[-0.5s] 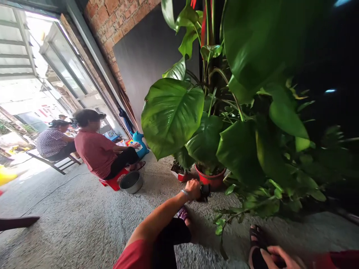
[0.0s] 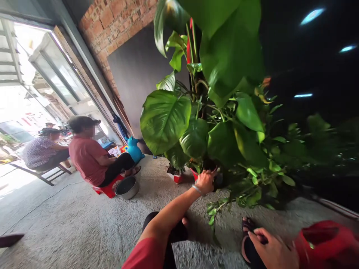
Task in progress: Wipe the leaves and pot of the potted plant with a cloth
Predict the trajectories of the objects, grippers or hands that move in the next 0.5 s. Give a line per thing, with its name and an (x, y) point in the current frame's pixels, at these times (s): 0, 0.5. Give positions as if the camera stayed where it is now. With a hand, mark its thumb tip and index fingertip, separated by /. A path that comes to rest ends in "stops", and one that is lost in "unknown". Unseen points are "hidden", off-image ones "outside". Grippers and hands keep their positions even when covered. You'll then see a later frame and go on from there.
black and grey glove-like cloth: (215, 178) (280, 140)
left hand: (210, 184)/(216, 175) (253, 155)/(265, 143)

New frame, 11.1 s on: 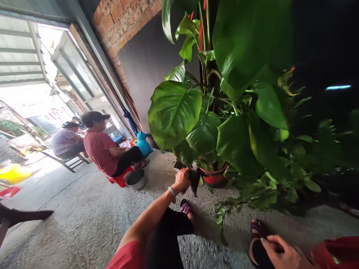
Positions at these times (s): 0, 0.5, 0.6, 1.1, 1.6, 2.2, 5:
black and grey glove-like cloth: (195, 180) (204, 197) (209, 194) (233, 206) (253, 177) (224, 194) (224, 201)
left hand: (188, 180)/(191, 173) (197, 194)/(201, 189) (199, 192)/(204, 185) (222, 201)/(229, 195) (238, 182)/(251, 173) (210, 192)/(220, 185) (216, 204)/(225, 197)

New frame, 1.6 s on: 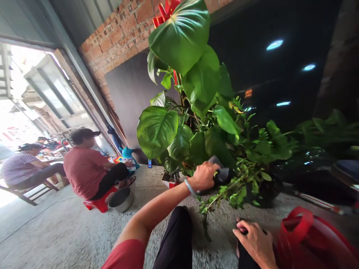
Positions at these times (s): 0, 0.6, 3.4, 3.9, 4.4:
black and grey glove-like cloth: (221, 173) (202, 190) (202, 195) (205, 197) (215, 161)
left hand: (211, 178)/(220, 170) (192, 191)/(200, 184) (196, 198)/(202, 192) (198, 200)/(203, 193) (207, 167)/(210, 153)

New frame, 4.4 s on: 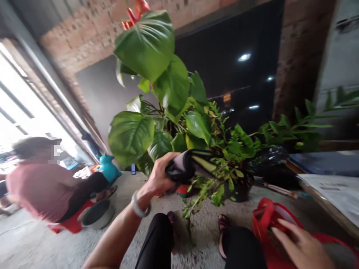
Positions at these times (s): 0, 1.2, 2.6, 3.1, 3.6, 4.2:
black and grey glove-like cloth: (188, 166) (191, 139) (177, 199) (167, 196) (174, 194) (181, 209)
left hand: (180, 173)/(184, 158) (180, 150)/(184, 140) (170, 202)/(173, 197) (159, 199)/(165, 192) (167, 197)/(171, 190) (173, 209)/(178, 203)
right hand: (279, 227)/(275, 222) (227, 221)/(225, 226) (225, 220)/(225, 224) (224, 219)/(224, 223) (223, 218)/(223, 222) (226, 219)/(226, 222)

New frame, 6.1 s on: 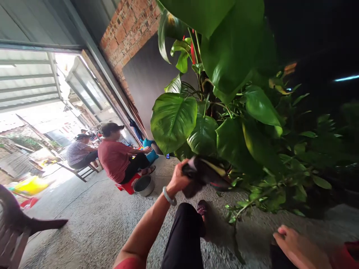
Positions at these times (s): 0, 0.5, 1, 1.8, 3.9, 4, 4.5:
black and grey glove-like cloth: (203, 175) (202, 180) (221, 197) (305, 101) (204, 181) (204, 181) (216, 187)
left hand: (195, 176)/(194, 169) (195, 177)/(192, 170) (214, 199)/(212, 190) (267, 128)/(278, 103) (198, 182)/(201, 177) (198, 182)/(202, 177) (208, 185)/(211, 179)

